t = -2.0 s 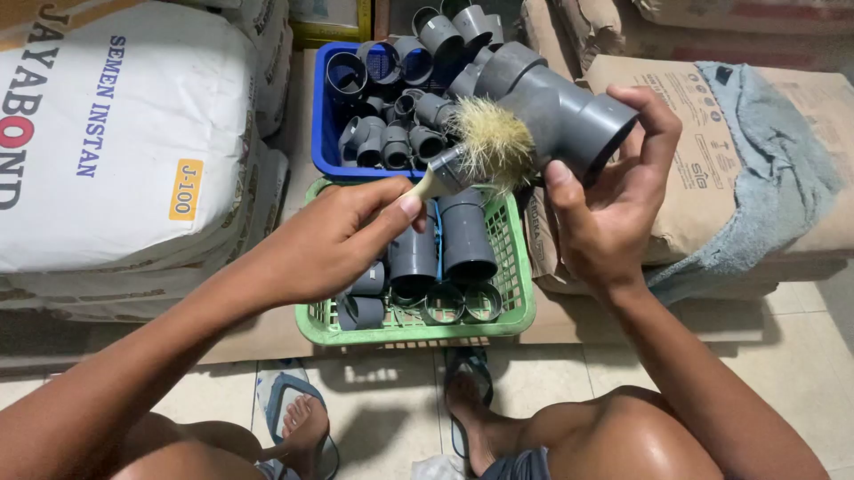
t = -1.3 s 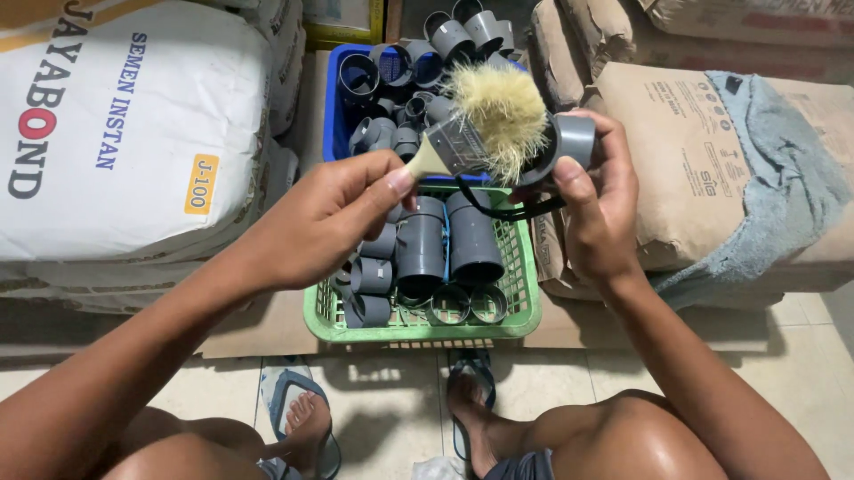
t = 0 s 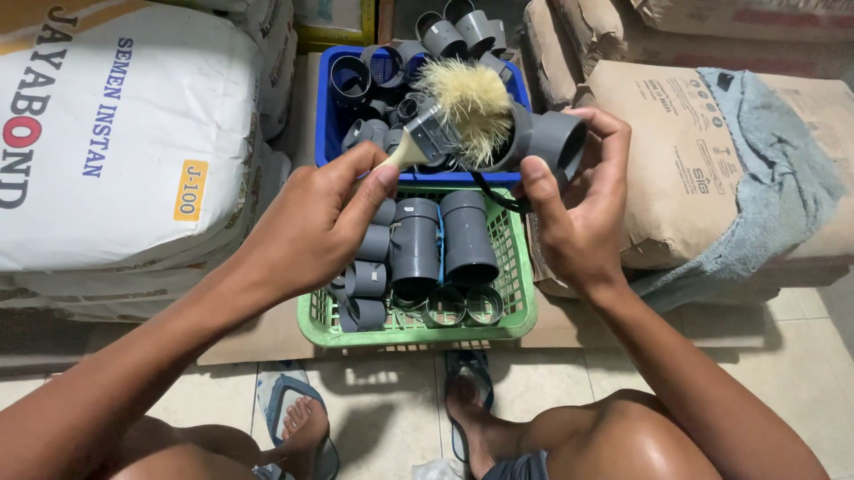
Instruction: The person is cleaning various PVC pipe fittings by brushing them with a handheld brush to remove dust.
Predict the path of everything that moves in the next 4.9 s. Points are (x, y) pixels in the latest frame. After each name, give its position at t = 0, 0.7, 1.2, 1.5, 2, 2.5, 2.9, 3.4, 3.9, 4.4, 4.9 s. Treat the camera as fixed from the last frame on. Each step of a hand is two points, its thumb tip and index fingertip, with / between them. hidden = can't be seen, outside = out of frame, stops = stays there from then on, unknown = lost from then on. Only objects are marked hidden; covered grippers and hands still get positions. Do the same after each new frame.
paintbrush with frayed yellow bristles: (435, 131) (420, 118) (382, 75) (444, 154) (399, 100) (435, 138) (444, 173) (428, 141) (449, 173) (441, 184) (438, 145)
grey PVC tee fitting with black strap: (527, 137) (509, 139) (499, 138) (522, 145) (497, 141) (516, 144) (517, 150) (524, 143) (523, 145) (511, 137) (538, 112)
left hand: (393, 172)/(380, 205) (389, 166)/(382, 198) (357, 129)/(358, 165) (400, 190)/(383, 219) (364, 149)/(370, 185) (380, 167)/(380, 171) (382, 189)/(378, 211) (372, 170)/(373, 195) (388, 192)/(379, 211) (395, 198)/(378, 201) (379, 169)/(359, 183)
right hand: (532, 161)/(567, 120) (530, 154)/(548, 129) (527, 153)/(541, 131) (526, 156)/(538, 132) (528, 158)/(539, 126) (526, 160)/(547, 126) (530, 161)/(549, 127) (544, 153)/(563, 117) (540, 153)/(563, 117) (519, 174)/(559, 117) (536, 173)/(600, 111)

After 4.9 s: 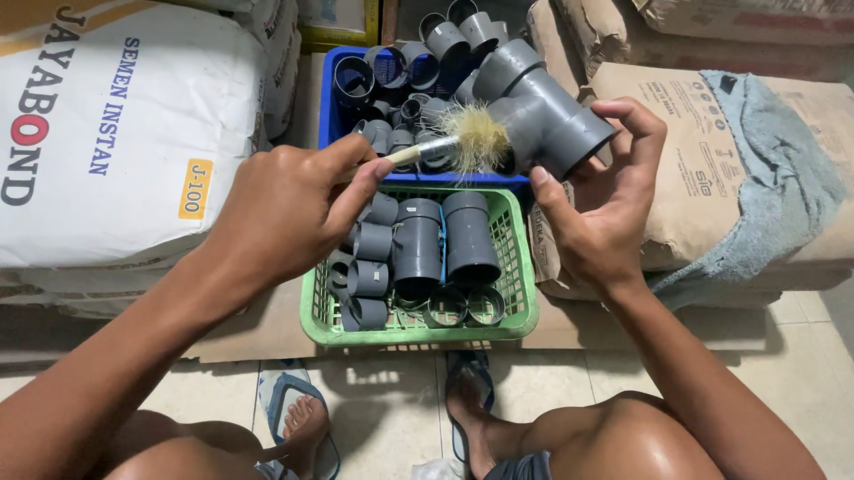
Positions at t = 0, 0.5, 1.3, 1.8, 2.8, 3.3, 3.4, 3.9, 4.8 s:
paintbrush with frayed yellow bristles: (439, 145) (437, 180) (435, 146) (444, 182) (436, 171) (452, 172) (444, 148) (432, 113) (434, 127)
grey PVC tee fitting with black strap: (538, 113) (503, 136) (528, 118) (496, 142) (500, 132) (542, 109) (543, 110) (561, 125) (556, 126)
left hand: (380, 169)/(361, 182) (395, 200)/(374, 219) (389, 177)/(360, 171) (403, 207)/(379, 203) (392, 194)/(362, 194) (397, 200)/(379, 198) (390, 180)/(369, 185) (376, 158)/(367, 173) (394, 162)/(391, 209)
right hand: (536, 173)/(599, 113) (518, 199)/(552, 130) (546, 152)/(584, 106) (513, 181)/(548, 122) (506, 191)/(557, 126) (549, 157)/(605, 103) (555, 158)/(609, 105) (598, 150)/(609, 104) (619, 148)/(596, 108)

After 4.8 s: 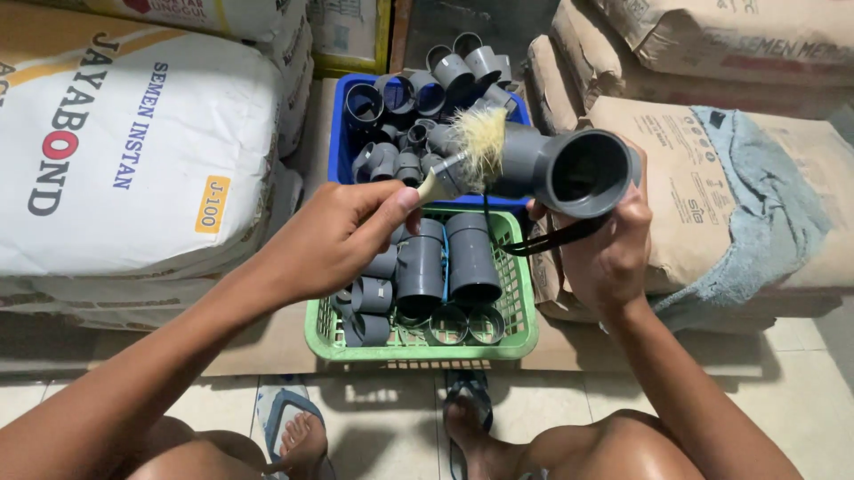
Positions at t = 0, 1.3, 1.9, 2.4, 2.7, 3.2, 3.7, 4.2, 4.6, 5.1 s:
paintbrush with frayed yellow bristles: (451, 168) (455, 194) (464, 205) (466, 223) (399, 115) (378, 89) (422, 120) (441, 157) (453, 205) (440, 266)
grey PVC tee fitting with black strap: (560, 169) (615, 161) (534, 169) (515, 187) (615, 153) (597, 189) (572, 198) (582, 176) (588, 222) (552, 259)
left hand: (414, 197)/(409, 240) (412, 217)/(398, 255) (423, 222)/(411, 267) (422, 228)/(418, 277) (354, 152)/(367, 203) (338, 131)/(368, 175) (382, 167)/(413, 195) (390, 192)/(423, 218) (397, 217)/(416, 264) (396, 268)/(377, 318)
right hand: (618, 192)/(596, 155) (679, 178)/(653, 156) (540, 228)/(591, 166) (534, 239)/(561, 174) (674, 177)/(658, 135) (672, 158)/(595, 138) (650, 155)/(548, 163) (552, 237)/(586, 158) (614, 283)/(613, 195) (601, 308)/(571, 226)

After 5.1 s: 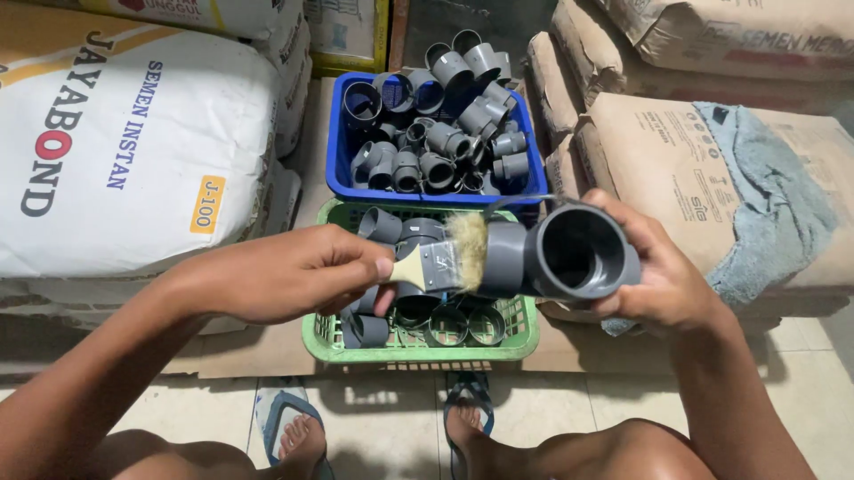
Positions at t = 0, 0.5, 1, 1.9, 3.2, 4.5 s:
paintbrush with frayed yellow bristles: (438, 264) (438, 206) (462, 230) (458, 229) (490, 193) (470, 188)
grey PVC tee fitting with black strap: (554, 256) (604, 180) (552, 197) (531, 195) (566, 135) (585, 133)
left hand: (392, 266)/(373, 318) (385, 220)/(376, 276) (410, 243)/(400, 289) (417, 245)/(408, 287) (441, 218)/(443, 261) (434, 213)/(432, 255)
right hand: (605, 307)/(573, 221) (640, 223)/(617, 170) (541, 257)/(572, 175) (516, 250)/(557, 185) (560, 193)/(592, 145) (624, 160)/(547, 159)

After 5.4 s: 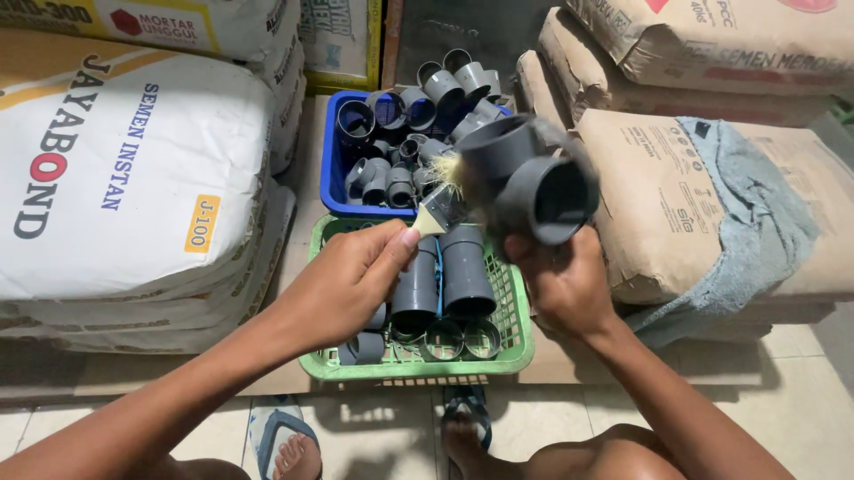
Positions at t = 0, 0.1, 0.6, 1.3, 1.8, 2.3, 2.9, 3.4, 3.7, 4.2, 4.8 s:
paintbrush with frayed yellow bristles: (444, 205) (476, 174) (430, 197) (416, 192) (437, 224) (441, 242) (467, 238) (427, 203) (430, 182) (441, 189) (423, 179)
grey PVC tee fitting with black strap: (524, 180) (471, 228) (543, 170) (497, 201) (520, 204) (505, 213) (583, 188) (605, 195) (541, 259) (506, 262) (548, 217)
left hand: (406, 235)/(403, 275) (409, 236)/(413, 271) (405, 242)/(412, 247) (382, 226)/(412, 201) (391, 253)/(415, 226) (409, 261)/(431, 269) (414, 252)/(403, 291) (386, 220)/(392, 259) (382, 214)/(392, 231) (394, 226)/(409, 229) (377, 213)/(396, 223)
right hand: (515, 235)/(512, 246) (469, 285)/(487, 274) (533, 212)/(533, 227) (495, 252)/(520, 200) (549, 212)/(547, 199) (536, 221)/(516, 192) (628, 180)/(581, 168) (707, 175)/(587, 169) (575, 193)/(513, 210) (502, 309)/(513, 190) (544, 245)/(578, 182)

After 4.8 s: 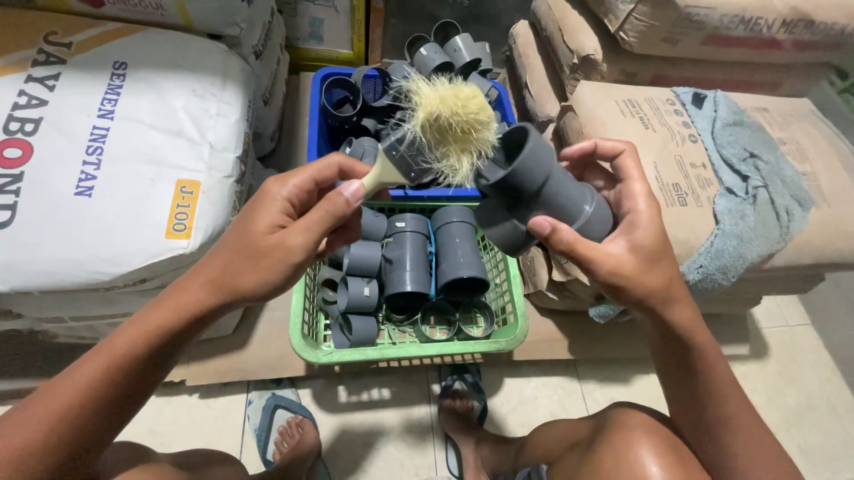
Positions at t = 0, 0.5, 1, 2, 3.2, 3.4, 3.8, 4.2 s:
paintbrush with frayed yellow bristles: (408, 155) (434, 210) (455, 255) (450, 226) (441, 210) (441, 214) (449, 207) (437, 193)
grey PVC tee fitting with black strap: (540, 193) (540, 218) (550, 249) (537, 207) (531, 195) (528, 194) (534, 165) (483, 206)
left hand: (360, 193)/(381, 203) (384, 232)/(396, 257) (401, 259)/(419, 289) (423, 253)/(415, 269) (406, 233)/(421, 263) (400, 243)/(434, 260) (413, 223)/(417, 266) (418, 239)/(405, 283)
right hand: (536, 222)/(572, 155) (548, 230)/(558, 181) (580, 237)/(553, 203) (544, 190)/(555, 151) (565, 179)/(565, 128) (523, 224)/(580, 141) (544, 195)/(562, 151) (499, 237)/(532, 152)

